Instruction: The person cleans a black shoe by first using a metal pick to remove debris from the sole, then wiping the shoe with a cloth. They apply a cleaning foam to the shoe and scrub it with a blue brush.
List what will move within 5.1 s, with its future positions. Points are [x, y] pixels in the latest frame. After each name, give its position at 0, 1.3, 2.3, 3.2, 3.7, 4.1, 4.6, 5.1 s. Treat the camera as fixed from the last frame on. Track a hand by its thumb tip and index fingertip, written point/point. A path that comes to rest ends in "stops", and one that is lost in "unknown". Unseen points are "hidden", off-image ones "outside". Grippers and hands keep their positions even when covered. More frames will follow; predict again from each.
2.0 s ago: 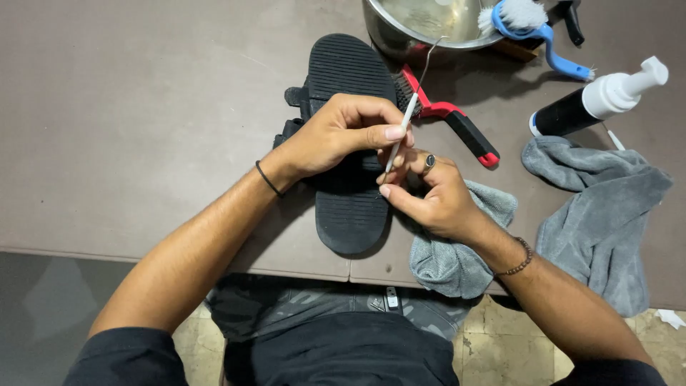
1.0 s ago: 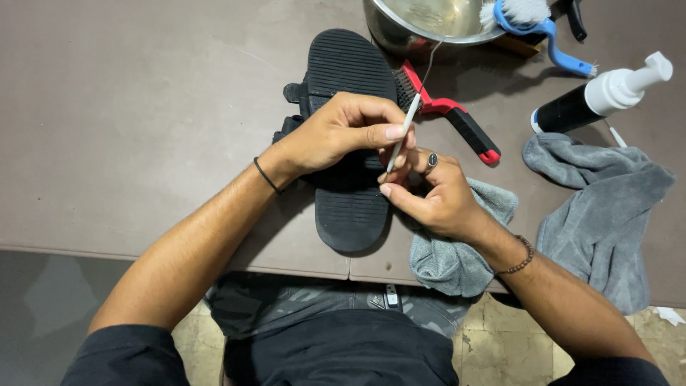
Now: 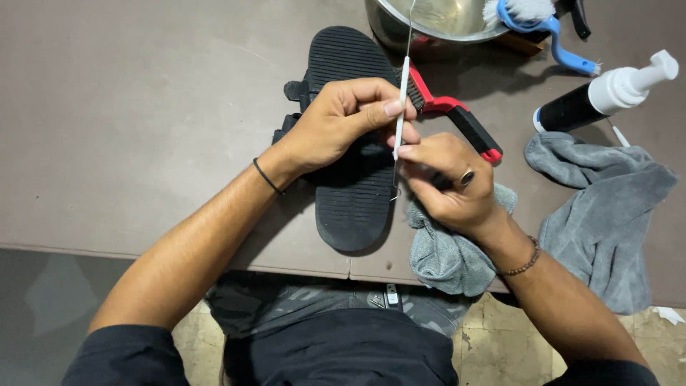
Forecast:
metal pick with white handle: [402, 107] [460, 160] [465, 166] [484, 162] [467, 163] [463, 160] [470, 167] [459, 219]
left hand: [404, 106]/[416, 117] [375, 154]/[383, 149] [374, 165]/[389, 152] stops
right hand: [398, 165]/[400, 151] [422, 184]/[391, 181] [416, 182]/[397, 184] [427, 190]/[409, 182] [428, 185]/[396, 186] [425, 179]/[392, 185] [404, 180]/[393, 186] [397, 210]/[392, 210]

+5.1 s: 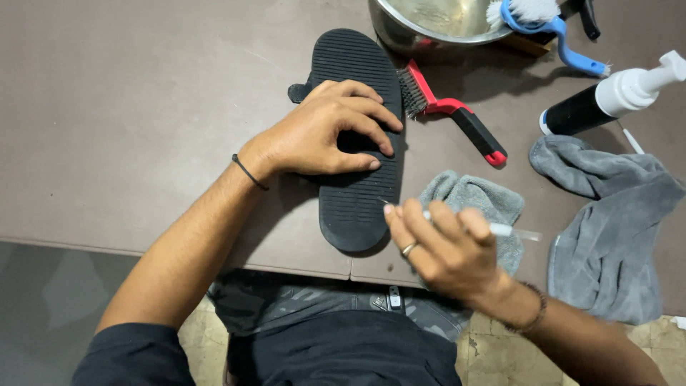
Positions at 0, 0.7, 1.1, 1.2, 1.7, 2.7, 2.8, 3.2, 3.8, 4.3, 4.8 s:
metal pick with white handle: [461, 221] [462, 186] [460, 173] [460, 172] [457, 159] [463, 189] [462, 183] [457, 168] [471, 213] [467, 214] [463, 218]
right hand: [399, 211]/[394, 211] [393, 193]/[395, 190] [395, 192]/[400, 189] [395, 192]/[400, 189] [391, 190]/[404, 188] [395, 196]/[402, 196] [395, 194]/[401, 194] [395, 193]/[402, 193] [396, 210]/[397, 206] [390, 199]/[400, 201] [392, 202]/[403, 204]

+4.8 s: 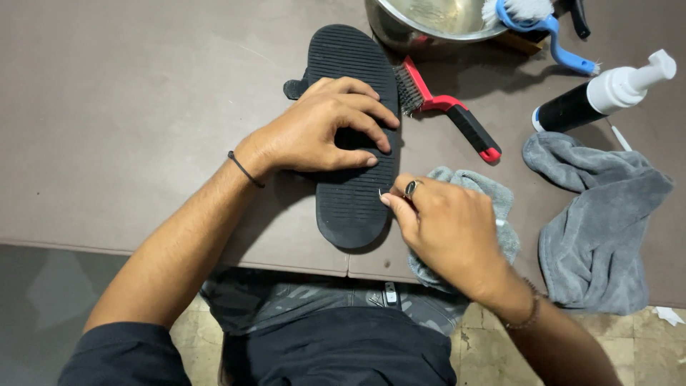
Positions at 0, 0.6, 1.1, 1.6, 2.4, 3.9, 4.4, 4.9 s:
metal pick with white handle: [459, 213] [450, 222] [461, 203] [464, 175] [448, 134] [461, 156] [427, 137] [460, 163]
right hand: [388, 198]/[399, 200] [391, 195]/[389, 198] [399, 195]/[394, 189] [401, 189]/[401, 185] [402, 179]/[419, 182] [406, 184]/[415, 189] [380, 166]/[382, 178] [406, 191]/[406, 188]

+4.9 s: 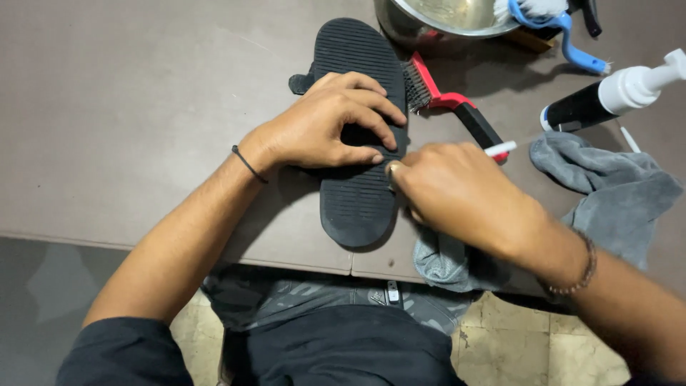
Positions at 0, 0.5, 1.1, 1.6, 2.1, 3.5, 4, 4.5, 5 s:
metal pick with white handle: [469, 162] [496, 168] [436, 164] [477, 176] [467, 154] [480, 171] [476, 153] [469, 141] [468, 140]
right hand: [414, 190]/[413, 187] [409, 193]/[423, 194] [390, 186]/[391, 194] [406, 191]/[410, 193] [419, 191]/[421, 192] [396, 192]/[403, 189] [401, 181]/[407, 186] [402, 173]/[416, 175] [405, 174]/[404, 185]

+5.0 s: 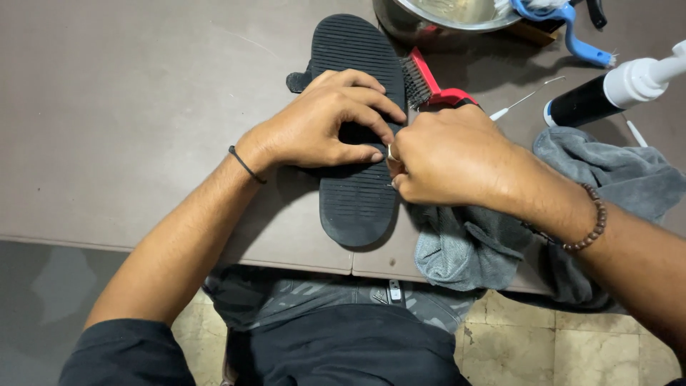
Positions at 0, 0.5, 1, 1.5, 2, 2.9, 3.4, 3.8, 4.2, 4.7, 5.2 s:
metal pick with white handle: [467, 137] [455, 133] [466, 164] [465, 182] [478, 163] [456, 151] [467, 181] [477, 153] [475, 164] [473, 179] [453, 204]
left hand: [379, 160]/[391, 145] [372, 159]/[388, 143] [378, 161]/[388, 147] [380, 160]/[390, 149] [379, 161]/[391, 148] [376, 158]/[388, 144] [381, 160]/[392, 148] [380, 160]/[390, 147] [378, 161]/[391, 147] [382, 160]/[392, 148] [394, 134]/[403, 130]
right hand: [404, 173]/[403, 183] [391, 181]/[402, 169] [397, 179]/[405, 189] [401, 184]/[401, 190] [400, 181]/[403, 183] [395, 177]/[397, 164] [401, 183]/[402, 193] [406, 179]/[416, 181] [402, 182]/[414, 187] [399, 186]/[405, 186] [375, 206]/[404, 198]

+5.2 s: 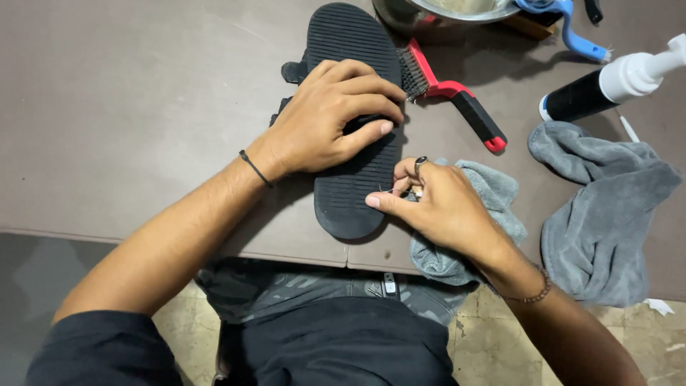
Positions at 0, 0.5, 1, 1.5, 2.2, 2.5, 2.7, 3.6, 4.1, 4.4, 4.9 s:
black sandal: [353, 121] [354, 121] [353, 122] [350, 121] [354, 123] [352, 120] [352, 124] [350, 135] [352, 152] [359, 153] [351, 154]
metal pick with white handle: [448, 197] [453, 199] [460, 202] [516, 173] [486, 201] [429, 194] [486, 182] [416, 104] [476, 165] [406, 104] [466, 188]
small light gray cloth: [466, 221] [466, 221] [466, 221] [466, 221] [415, 178] [380, 179] [419, 200] [373, 109] [408, 179] [369, 126] [411, 186]
left hand: [391, 126]/[399, 122] [385, 177]/[403, 128] [381, 175]/[398, 140] [371, 85]/[368, 99] [321, 49]/[300, 48] [320, 46]/[301, 48] [311, 41]/[301, 55] [322, 79]/[317, 64] [327, 74]/[331, 63] [335, 73]/[342, 68] [332, 72]/[339, 64]
right hand: [370, 199]/[400, 192] [377, 202]/[396, 192] [390, 204]/[397, 191] [475, 150]/[462, 137] [417, 182]/[410, 148] [388, 189]/[377, 167] [447, 171]/[439, 157] [364, 86]/[354, 44] [420, 161]/[424, 158] [354, 108]/[338, 77] [400, 173]/[396, 160]

